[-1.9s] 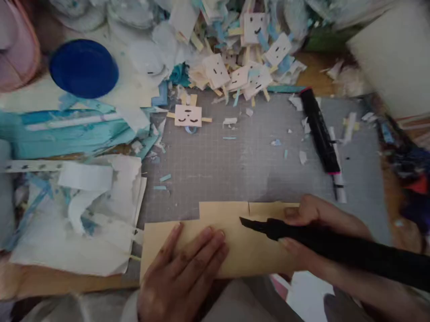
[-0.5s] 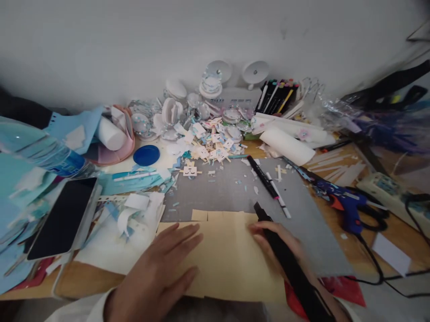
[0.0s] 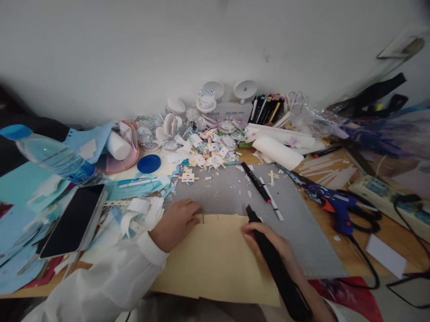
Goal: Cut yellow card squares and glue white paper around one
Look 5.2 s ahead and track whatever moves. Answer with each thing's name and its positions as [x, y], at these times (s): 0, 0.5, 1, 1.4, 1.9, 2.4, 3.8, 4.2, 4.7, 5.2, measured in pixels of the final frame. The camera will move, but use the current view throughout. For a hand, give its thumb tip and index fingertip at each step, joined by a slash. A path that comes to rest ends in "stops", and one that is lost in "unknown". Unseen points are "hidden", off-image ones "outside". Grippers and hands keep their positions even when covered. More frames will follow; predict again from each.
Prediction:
black utility knife: [277, 265] [277, 263] [276, 261] [277, 260] [276, 255] [275, 255] [264, 228] [262, 231] [246, 209] [252, 206]
small yellow card square: [199, 218] [193, 208] [193, 204] [193, 200] [191, 203] [194, 205] [174, 210] [188, 209] [190, 209] [192, 209]
small yellow card square: [211, 218] [211, 218] hidden hidden hidden hidden [226, 209] [224, 212] [212, 204] [215, 201]
left hand: [193, 216]/[203, 214] [191, 208]/[195, 203] [209, 220]/[209, 219] [192, 197]/[189, 201] [190, 207]/[192, 200] [192, 207]/[191, 209] [162, 277]/[167, 277] [189, 214]/[188, 210] [187, 210]/[189, 209] [188, 209]/[189, 207]
right hand: [248, 233]/[244, 232] [249, 234]/[245, 231] [249, 233]/[246, 232] [250, 233]/[247, 231] [250, 232]/[246, 230] [251, 232]/[247, 230] [232, 208]/[236, 202] [230, 210]/[232, 204] [218, 201]/[219, 193] [222, 199]/[224, 191]

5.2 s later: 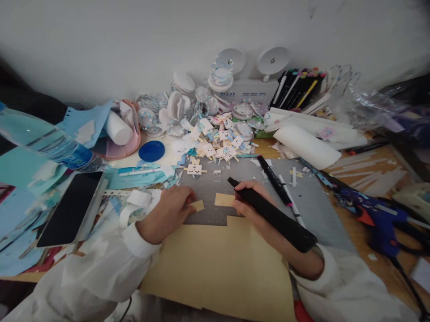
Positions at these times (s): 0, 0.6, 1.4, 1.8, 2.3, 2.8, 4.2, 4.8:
black utility knife: [274, 216] [275, 238] [261, 215] [247, 211] [246, 248] [240, 271] hidden [298, 309]
large yellow card sheet: [220, 268] [220, 268] [226, 274] [227, 276] [213, 274] [208, 271] [203, 258] [137, 129]
small yellow card square: [197, 207] [211, 219] [226, 194] stops
small yellow card square: [224, 200] [225, 215] [236, 192] [237, 187] [223, 185] stops
left hand: [193, 206]/[193, 204] [213, 223]/[218, 224] [191, 252]/[207, 242] [184, 258]/[203, 246] [173, 256]/[194, 248] [171, 250]/[191, 241] [161, 234]/[166, 231] [119, 135]/[121, 133]
right hand: [235, 202]/[238, 191] [234, 215]/[234, 205] [237, 195]/[241, 187] [246, 187]/[249, 180] [239, 235]/[234, 228] [231, 268]/[227, 253] [304, 241]/[316, 228] [281, 225]/[271, 210]

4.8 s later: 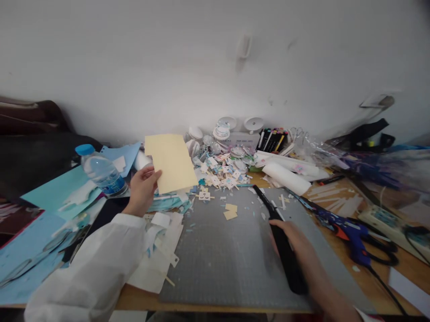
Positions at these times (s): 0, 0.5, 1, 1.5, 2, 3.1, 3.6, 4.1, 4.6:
black utility knife: [286, 250] [251, 226] [253, 219] stops
large yellow card sheet: [171, 163] [168, 172] stops
white paper roll: [287, 178] [287, 178] [283, 176] [279, 165] [286, 156] [192, 251] [195, 258] [201, 252] [198, 240]
white paper strip: [161, 220] [161, 220] [161, 220] [160, 209] hidden [165, 196] stops
right hand: [280, 236]/[270, 224] [279, 216]/[253, 207] [283, 181]/[287, 173] [285, 173]/[286, 164] [287, 164]/[284, 150] [248, 239]/[242, 230] [236, 239]/[241, 247] [211, 266]/[215, 239] [217, 242]/[220, 225]

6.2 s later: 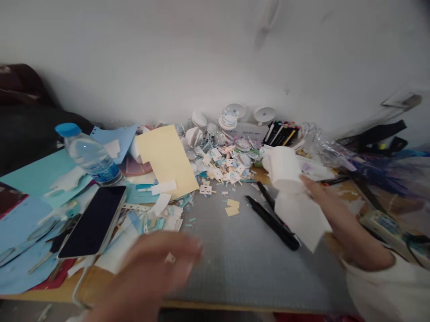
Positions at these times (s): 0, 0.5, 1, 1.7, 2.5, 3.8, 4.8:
small yellow card square: [233, 204] [233, 204] [233, 204] [229, 203] [229, 203] [223, 244] [218, 236]
white tissue sheet: hidden hidden [229, 254] [233, 268] [216, 266] [232, 271] [237, 265]

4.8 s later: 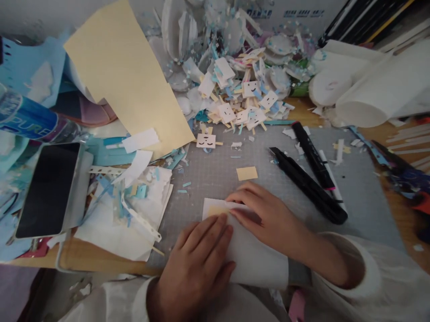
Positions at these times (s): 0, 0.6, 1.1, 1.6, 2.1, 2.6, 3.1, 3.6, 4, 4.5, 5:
small yellow card square: [218, 213] [218, 210] [218, 212] hidden hidden hidden hidden hidden [223, 228] [233, 224] [231, 225]
white tissue sheet: [245, 248] [247, 246] [246, 247] [248, 245] [248, 245] [247, 246] [243, 254] [236, 255] [238, 255] [204, 247] [211, 273]
left hand: [231, 256]/[234, 230] [230, 250]/[234, 226] [232, 248]/[233, 222] [239, 240]/[233, 207] [238, 243]/[236, 204] [232, 245]/[235, 211] [230, 246]/[236, 208] [225, 251]/[235, 216] [257, 290]/[265, 266] [198, 280]/[212, 287] [213, 229]/[219, 216]
right hand: [234, 209]/[227, 207] [244, 205]/[244, 207] [241, 205]/[243, 208] [241, 205]/[242, 210] [241, 212]/[242, 210] [244, 213]/[245, 220] [244, 237]/[249, 246] [245, 286]/[245, 276] [261, 228]/[251, 237] [248, 238]/[227, 225] [242, 226]/[227, 207]

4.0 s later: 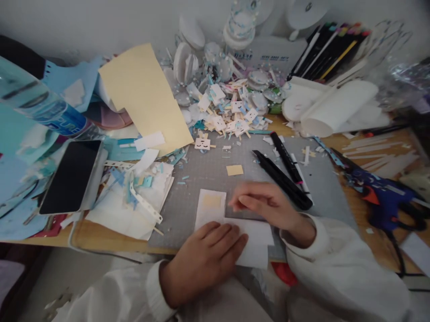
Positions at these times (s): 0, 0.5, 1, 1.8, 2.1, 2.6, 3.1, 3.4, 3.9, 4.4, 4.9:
small yellow card square: [212, 201] [222, 206] [220, 207] [217, 202] [224, 195] [218, 203] [220, 198] [215, 199] [221, 202] [226, 197] [227, 193]
white tissue sheet: [225, 233] [197, 223] [203, 240] [203, 232] [205, 220] [208, 221] [203, 223] [202, 223] [204, 224] [210, 224] [211, 223]
left hand: [239, 258]/[247, 239] [192, 244]/[203, 253] [205, 206]/[211, 198] [210, 198]/[206, 199] [211, 194]/[204, 190] [215, 193]/[211, 201] [217, 194]/[209, 201] [216, 189]/[203, 200] [216, 194]/[211, 202] [211, 189]/[212, 192] [210, 186]/[211, 191]
right hand: [239, 199]/[233, 208] [234, 218]/[217, 208] [229, 208]/[217, 192] [216, 198]/[219, 198] [224, 187]/[222, 190] [219, 196]/[221, 189] [220, 193]/[223, 197] [218, 203]/[219, 194] [219, 197]/[225, 199] [224, 192]/[229, 192] [234, 185]/[229, 178]

